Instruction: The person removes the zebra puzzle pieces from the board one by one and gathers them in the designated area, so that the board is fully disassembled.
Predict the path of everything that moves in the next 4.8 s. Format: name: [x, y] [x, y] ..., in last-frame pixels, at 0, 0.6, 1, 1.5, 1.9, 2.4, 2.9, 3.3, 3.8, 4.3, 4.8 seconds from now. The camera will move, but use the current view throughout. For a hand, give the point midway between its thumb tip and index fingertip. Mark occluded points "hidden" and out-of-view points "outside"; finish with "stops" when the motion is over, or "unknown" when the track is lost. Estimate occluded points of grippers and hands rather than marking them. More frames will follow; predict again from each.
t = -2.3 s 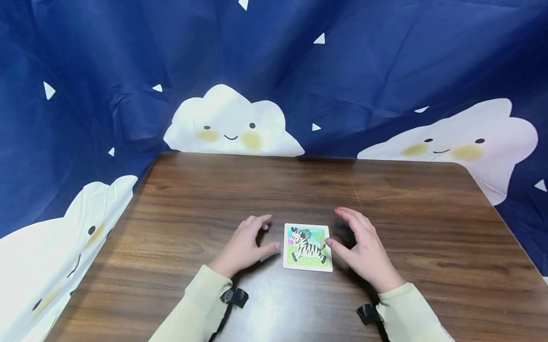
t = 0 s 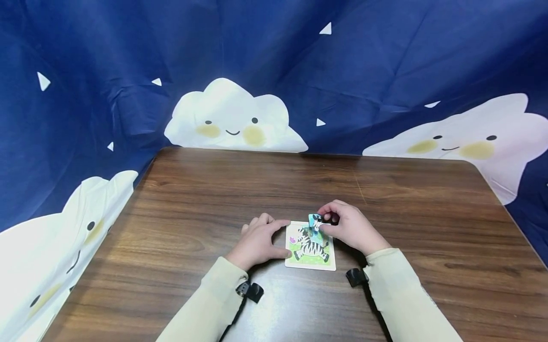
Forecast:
blue puzzle piece with zebra head: [315, 221] [331, 216] [343, 211] [359, 208] [376, 201] [382, 194] stops
right hand: [326, 221] [341, 215] [355, 211] [370, 208] [387, 201] [391, 194] [391, 193] [391, 191] [378, 195] [349, 210] [327, 226]

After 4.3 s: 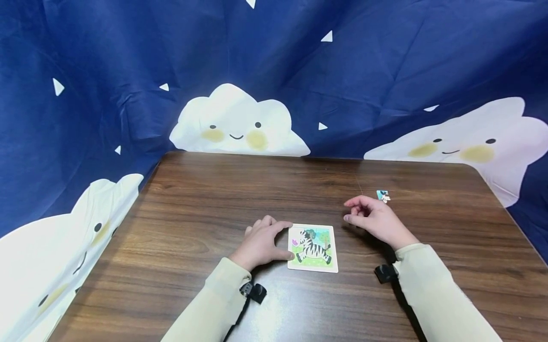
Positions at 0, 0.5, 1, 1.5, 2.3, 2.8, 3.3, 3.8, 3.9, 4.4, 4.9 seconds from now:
right hand: [351, 212] [330, 227] [322, 233] [312, 235] [312, 236] [312, 233] [319, 231] stops

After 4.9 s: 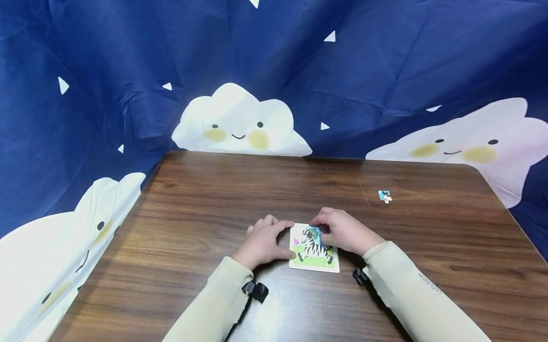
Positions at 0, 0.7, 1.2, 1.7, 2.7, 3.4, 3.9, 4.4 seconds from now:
teal puzzle piece with tree and mane: [313, 233] [313, 232] [318, 229] [341, 226] [388, 217] [413, 205] [422, 199] [423, 198]
right hand: [322, 230] [320, 229] [328, 226] [351, 225] [398, 217] [424, 204] [434, 198] [435, 196]

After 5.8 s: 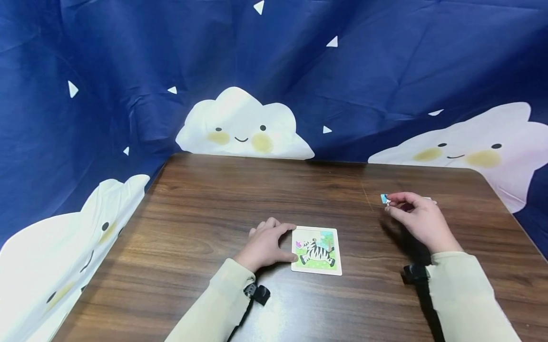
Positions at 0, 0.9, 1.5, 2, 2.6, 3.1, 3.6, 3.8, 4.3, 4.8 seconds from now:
green and blue corner puzzle piece: [327, 237] [327, 237] [327, 237] [326, 240] [328, 238] [300, 239] [300, 240] [300, 240] [303, 241] [320, 241]
right hand: [393, 203] [348, 220] [330, 240] [329, 243] [329, 244] [328, 242] [313, 247] [311, 247] [315, 243] [331, 240]

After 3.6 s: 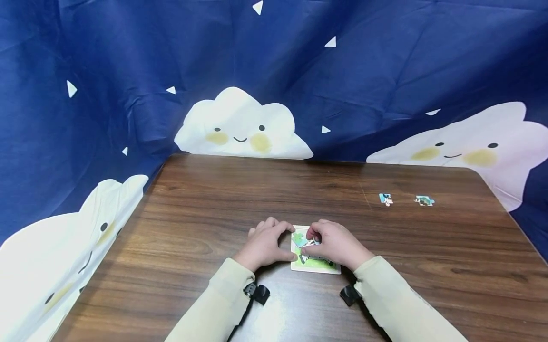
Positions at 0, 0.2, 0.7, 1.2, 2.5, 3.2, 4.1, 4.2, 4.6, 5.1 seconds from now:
green and blue corner puzzle piece: [300, 239] [299, 240] [303, 240] [319, 240] [393, 237] [433, 223] [452, 210] [453, 208] [458, 201] [458, 203]
right hand: [312, 246] [310, 246] [314, 242] [330, 239] [401, 232] [440, 220] [465, 213] [466, 212] [469, 204] [471, 206]

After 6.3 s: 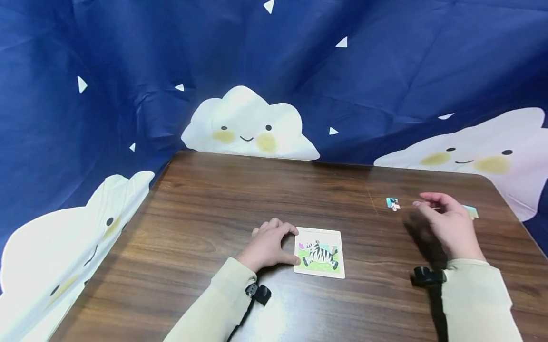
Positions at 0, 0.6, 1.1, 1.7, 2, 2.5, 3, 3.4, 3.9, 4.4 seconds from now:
puzzle piece with pink zebra muzzle: [303, 249] [303, 249] [303, 249] [303, 249] [305, 249] [305, 248] [305, 247] [309, 248] [321, 241] [340, 234]
right hand: [422, 201] [361, 209] [323, 235] [315, 250] [315, 251] [319, 249] [318, 247] [319, 246] [328, 240] [352, 233]

